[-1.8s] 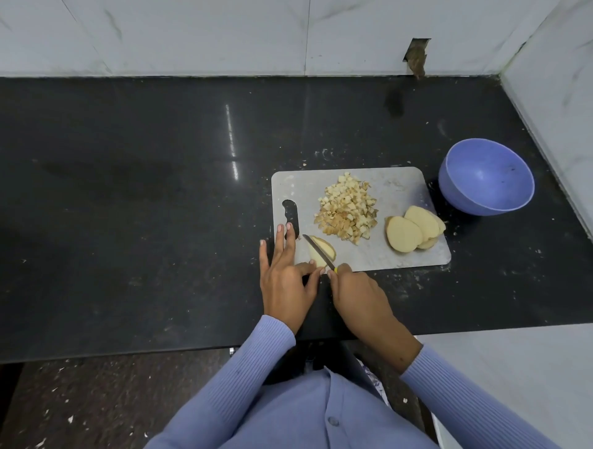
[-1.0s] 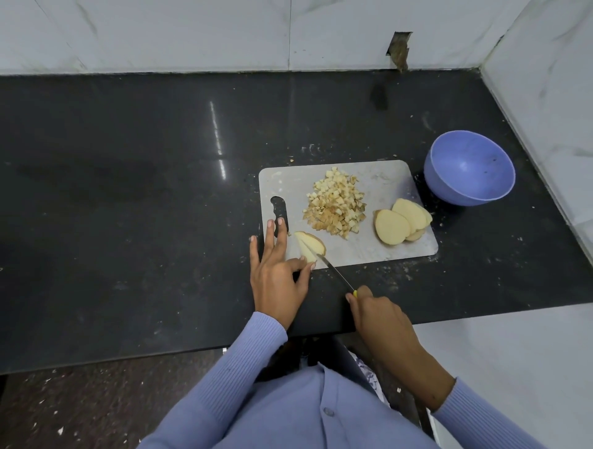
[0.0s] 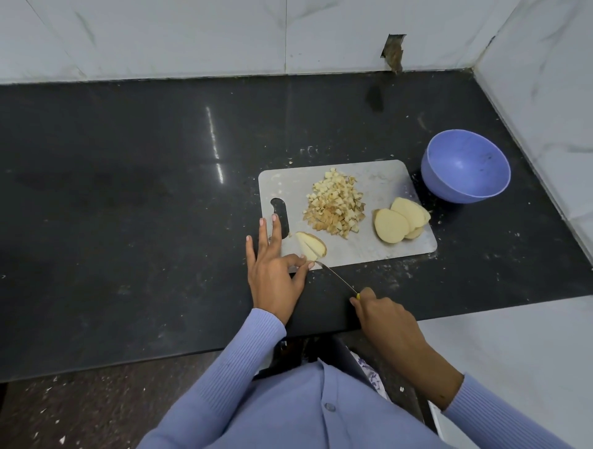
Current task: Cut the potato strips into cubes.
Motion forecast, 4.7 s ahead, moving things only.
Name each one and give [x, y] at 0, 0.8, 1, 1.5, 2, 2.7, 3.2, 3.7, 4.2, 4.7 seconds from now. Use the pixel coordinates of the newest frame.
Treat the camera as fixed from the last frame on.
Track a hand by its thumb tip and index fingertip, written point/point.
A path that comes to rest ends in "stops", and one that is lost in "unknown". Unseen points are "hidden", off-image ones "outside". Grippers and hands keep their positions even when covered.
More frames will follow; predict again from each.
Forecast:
yellow-handled knife: [346, 283] [365, 268] [353, 260] [350, 258] [348, 258] [352, 258] [345, 256] [338, 255] [351, 267] [331, 253]
left hand: [307, 262]/[302, 264] [312, 258]/[314, 246] [318, 259]/[316, 255] [291, 256]/[292, 245] [299, 255]/[296, 253] [319, 254]/[313, 240] [324, 251]/[316, 237] [323, 251]/[316, 240] [322, 247]/[314, 236] [319, 251]/[313, 243]
right hand: [350, 295]/[363, 304] [368, 279]/[378, 300] [354, 270]/[365, 292] [355, 266]/[363, 288] [351, 267]/[361, 287] [356, 268]/[365, 290] [348, 264]/[355, 282] [342, 263]/[348, 274] [355, 275]/[362, 291] [335, 258]/[342, 268]

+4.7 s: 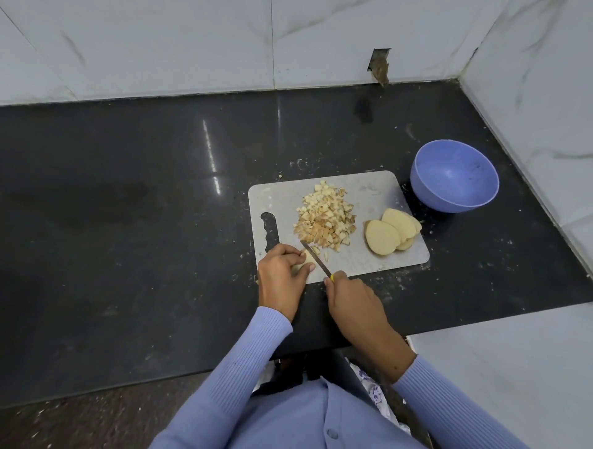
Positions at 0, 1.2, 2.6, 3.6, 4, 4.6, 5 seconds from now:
yellow-handled knife: [322, 267] [322, 272] [336, 291] [334, 295] [317, 279] [331, 295] [315, 283]
left hand: [310, 265]/[304, 257] [308, 265]/[303, 259] [303, 268]/[300, 262] [300, 269]/[298, 265] [296, 270]/[290, 263] [295, 271]/[288, 272] [292, 274]/[288, 273]
right hand: [325, 272]/[334, 282] [324, 278]/[333, 286] [340, 301]/[351, 313] [338, 304]/[346, 310] [322, 286]/[333, 301] [335, 305]/[345, 313] [320, 290]/[331, 304]

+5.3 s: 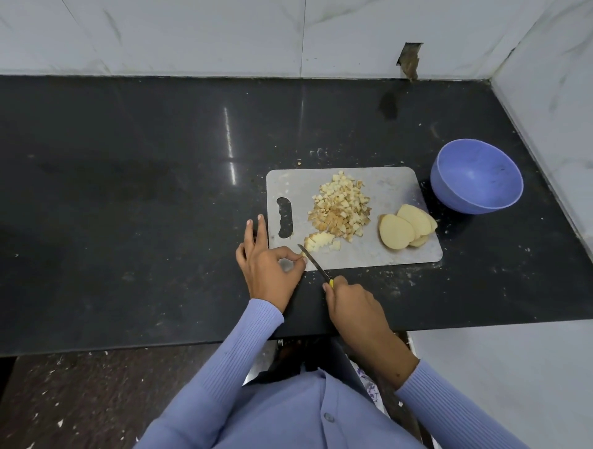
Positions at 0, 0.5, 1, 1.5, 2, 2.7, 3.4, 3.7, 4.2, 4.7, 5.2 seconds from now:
yellow-handled knife: [322, 270] [354, 271] [355, 215] [370, 175] [443, 173] [448, 195] [450, 191] [437, 191] [393, 208] [343, 247] [348, 271]
small potato slice in strips: [319, 241] [319, 241] [337, 238] [341, 228] hidden hidden hidden hidden hidden hidden hidden
round potato slice: [396, 231] [396, 231] [396, 231] [396, 231] [394, 231] [390, 229] [409, 225] [414, 224] [335, 235] [306, 258] [303, 253]
left hand: [301, 256]/[299, 262] [306, 260]/[301, 243] [320, 230]/[327, 224] [329, 208]/[338, 200] [408, 240]/[394, 205] [402, 245]/[395, 211] [418, 244]/[410, 210] [419, 245]/[411, 207] [344, 259]/[331, 223] [313, 279]/[302, 249] [307, 277]/[303, 262]
right hand: [325, 278]/[333, 286] [356, 283]/[370, 305] [327, 253]/[353, 244] [364, 200]/[366, 202] [422, 205]/[434, 209] [428, 221]/[438, 223] [421, 219]/[436, 220] [428, 217]/[440, 213] [384, 224]/[400, 238] [348, 257]/[350, 260] [355, 284]/[361, 292]

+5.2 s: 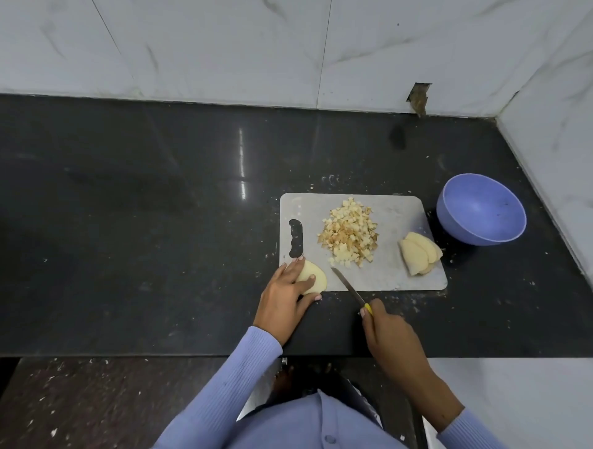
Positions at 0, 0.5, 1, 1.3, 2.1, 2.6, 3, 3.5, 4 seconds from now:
yellow-handled knife: [355, 293] [333, 277] [348, 298] [353, 302] [330, 282] [351, 309] [342, 292] [321, 270] [330, 288]
right hand: [361, 307]/[367, 315] [337, 286]/[345, 295] [354, 315]/[365, 324] [358, 315]/[369, 325] [336, 294]/[345, 305] [357, 321]/[368, 333] [344, 302]/[351, 316] [324, 279]/[332, 290] [334, 298]/[344, 308]

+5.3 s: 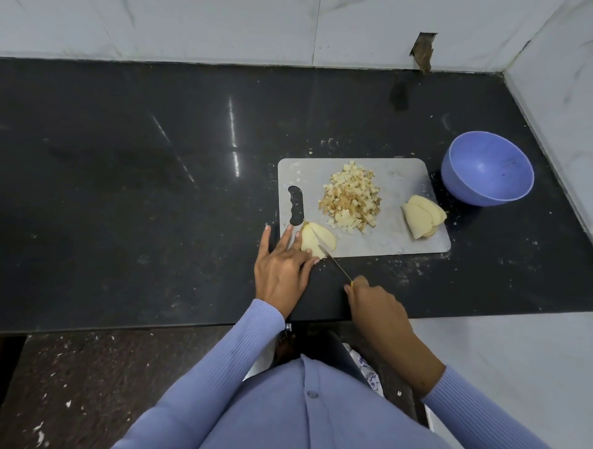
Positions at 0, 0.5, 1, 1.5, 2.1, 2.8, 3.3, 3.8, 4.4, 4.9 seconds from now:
yellow-handled knife: [341, 269] [343, 264] [326, 256] [349, 276] [321, 255] [342, 270] [318, 254] [347, 280] [323, 264] [328, 267]
right hand: [346, 281]/[355, 289] [345, 273]/[355, 287] [331, 265]/[340, 271] [354, 287]/[364, 300] [326, 264]/[335, 270] [346, 280]/[357, 295] [324, 263]/[333, 269] [352, 292]/[365, 303] [326, 271]/[339, 283] [333, 278]/[345, 285]

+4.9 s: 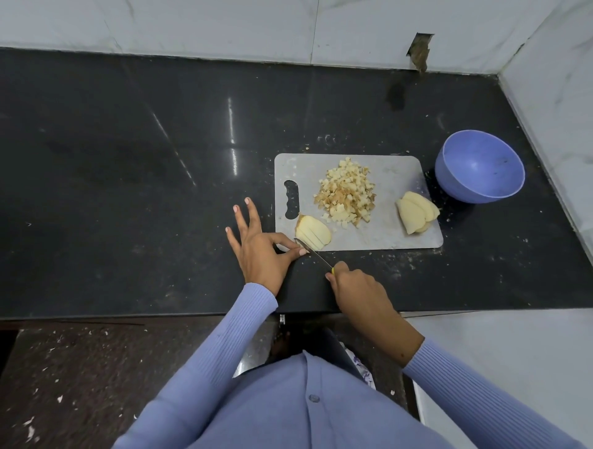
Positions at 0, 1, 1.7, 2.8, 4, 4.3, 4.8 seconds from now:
yellow-handled knife: [322, 259] [370, 254] [361, 252] [337, 250] [342, 254] [334, 236] [337, 260]
left hand: [303, 245]/[297, 242] [298, 246]/[319, 219] [303, 249]/[306, 232] [316, 235]/[315, 225] [311, 244]/[311, 236] [310, 247]/[307, 236] [309, 247]/[308, 240]
right hand: [327, 271]/[338, 278] [371, 264]/[382, 285] [362, 263]/[372, 283] [340, 260]/[346, 270] [345, 264]/[349, 275] [337, 241]/[341, 253] [340, 268]/[346, 277]

